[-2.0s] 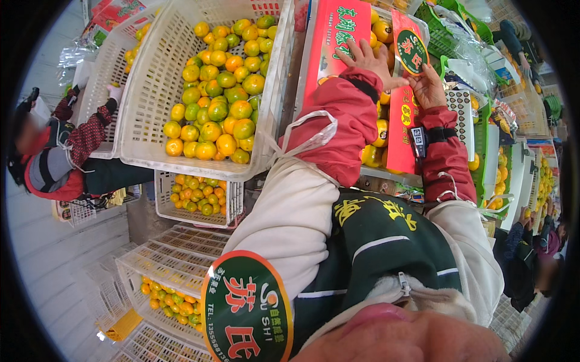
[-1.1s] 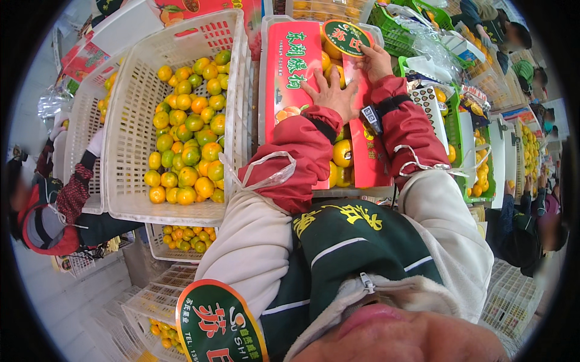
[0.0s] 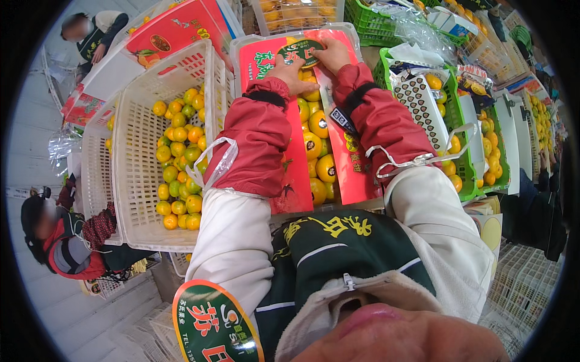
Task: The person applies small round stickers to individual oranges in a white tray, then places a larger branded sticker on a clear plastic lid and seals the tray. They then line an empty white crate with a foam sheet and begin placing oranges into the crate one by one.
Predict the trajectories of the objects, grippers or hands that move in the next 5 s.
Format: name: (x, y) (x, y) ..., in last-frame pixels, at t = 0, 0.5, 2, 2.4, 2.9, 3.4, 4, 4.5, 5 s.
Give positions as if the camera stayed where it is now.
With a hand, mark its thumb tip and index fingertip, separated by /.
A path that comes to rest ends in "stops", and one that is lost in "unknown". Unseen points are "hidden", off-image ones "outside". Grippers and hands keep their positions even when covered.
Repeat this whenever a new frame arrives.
oval green brand sticker: (302, 52) (302, 54) (279, 79) stops
oval green brand sticker: (217, 326) (217, 326) (217, 326) (217, 326) (217, 326) (217, 326) (217, 326) (217, 326) outside
white crate of loose oranges: (170, 149) (170, 149) (174, 187) (176, 195) (183, 206) (141, 180) stops
left hand: (315, 89)/(301, 61) (316, 92)/(301, 63) (228, 240)/(209, 247) (222, 244)/(204, 247) (219, 250)/(196, 239) (269, 234)/(243, 211) (294, 185)/(275, 148) (286, 200)/(270, 152) (274, 165)/(273, 148)
right hand: (313, 52)/(318, 49) (317, 52)/(328, 45) (236, 235)/(207, 210) (219, 239)/(195, 204) (295, 191)/(269, 168) (375, 153)/(366, 133) (382, 103)/(372, 76) (303, 227)/(280, 205) outside/(178, 346)

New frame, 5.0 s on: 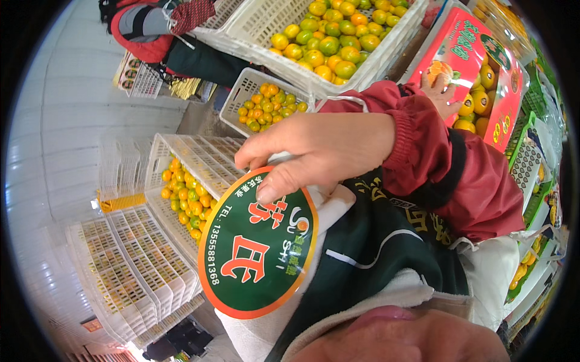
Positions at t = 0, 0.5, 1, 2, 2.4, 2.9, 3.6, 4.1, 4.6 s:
oval green brand sticker: (259, 243) (265, 182) (495, 135) (482, 125) (472, 128) (463, 126) (458, 128) (461, 129) (463, 132)
left hand: (449, 116)/(458, 106) (437, 133)/(452, 106) (426, 146)/(444, 111) (469, 112)/(461, 111) (443, 97)/(447, 89) (441, 90)/(444, 81) (436, 121)/(456, 108) (433, 128)/(454, 118) (468, 124)/(496, 104)
right hand: (263, 200)/(250, 168) (286, 133)/(284, 117) (509, 151)/(511, 144) (496, 140)/(496, 132) (485, 138)/(484, 136) (474, 132)/(473, 139) (468, 137)/(472, 135) (477, 149)/(489, 142) (482, 197)/(488, 191)

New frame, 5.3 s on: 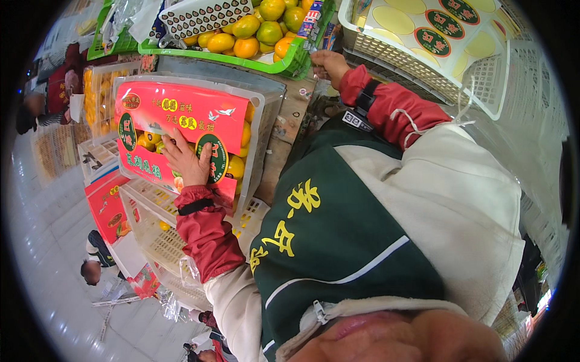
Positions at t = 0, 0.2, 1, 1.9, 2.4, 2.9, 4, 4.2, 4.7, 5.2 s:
oval green brand sticker: (127, 132) (127, 132) (127, 132) (127, 132) (126, 132) (127, 129) (148, 120) (172, 117) (148, 148) (138, 188)
oval green brand sticker: (211, 158) (211, 158) (211, 158) (211, 158) (225, 145) (228, 133) (267, 165) (290, 176) (313, 181) (269, 105)
crate of oranges with red printed cover: (181, 136) (181, 136) (181, 136) (194, 114) (202, 111) (201, 98) (218, 102) (236, 112) (237, 122) (239, 114)
small white sticker: hidden (316, 75) (283, 97) (249, 117) hidden hidden hidden hidden hidden hidden
left hand: (211, 143)/(175, 129) (216, 144)/(182, 131) (240, 202)/(223, 188) (276, 183)/(275, 157) (249, 184)/(260, 156) (247, 184)/(244, 164) (266, 215)/(272, 198) (286, 217)/(294, 201) (319, 221)/(329, 205) (368, 149)/(370, 131)
right hand: (312, 59)/(310, 57) (310, 48)/(308, 47) (289, 98)/(289, 96) (247, 117)/(233, 110) (111, 104)/(102, 103) (119, 116)/(125, 112) (115, 113)/(129, 109) (131, 109)/(147, 105) (127, 145)/(141, 142) (152, 194)/(163, 188)

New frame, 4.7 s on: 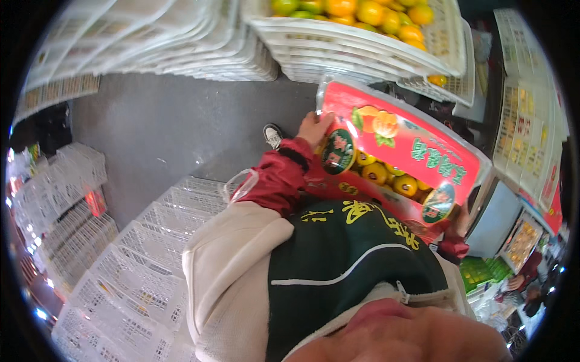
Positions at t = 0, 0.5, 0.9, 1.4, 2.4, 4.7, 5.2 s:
oval green brand sticker: (439, 204) (456, 188) (439, 167) (440, 172) (438, 174) hidden hidden
oval green brand sticker: (338, 151) (355, 236) (387, 260) (393, 267) (388, 269) hidden hidden
crate of oranges with red printed cover: (391, 167) (396, 197) (400, 197) (398, 207) (400, 214) hidden hidden
left hand: (329, 115)/(321, 121) (315, 216)/(312, 213) (347, 264)/(344, 256) (358, 272)/(360, 269) (351, 267)/(353, 267) unknown
right hand: (463, 199)/(455, 192) (464, 154)/(454, 154) (432, 128)/(429, 132) (429, 129)/(428, 136) (433, 137)/(427, 143) unknown

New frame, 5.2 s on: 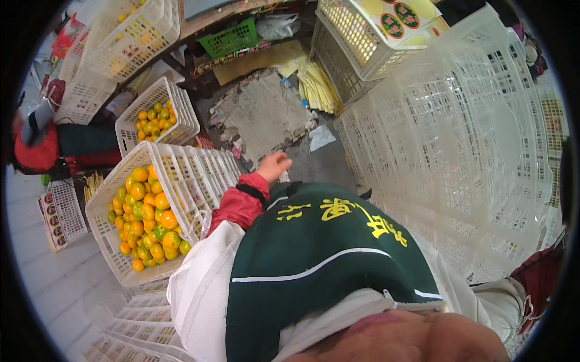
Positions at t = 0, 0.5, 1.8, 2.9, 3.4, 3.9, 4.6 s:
empty translucent white crate: hidden (285, 10) outside outside outside stops
left hand: (289, 163)/(285, 159) (196, 62)/(210, 37) outside (197, 8)/outside (191, 3)/outside outside (139, 15)/(132, 13)

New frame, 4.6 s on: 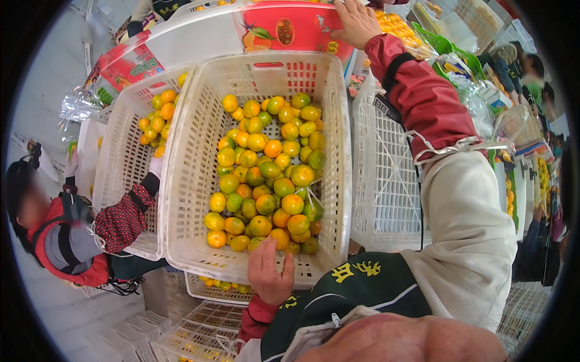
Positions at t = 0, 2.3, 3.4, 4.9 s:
large white liner sheet: (245, 32) hidden (458, 178) (384, 174)
left hand: (289, 255)/(275, 240) (296, 265)/(276, 235) (368, 213)/(363, 195) (404, 239)/(383, 201)

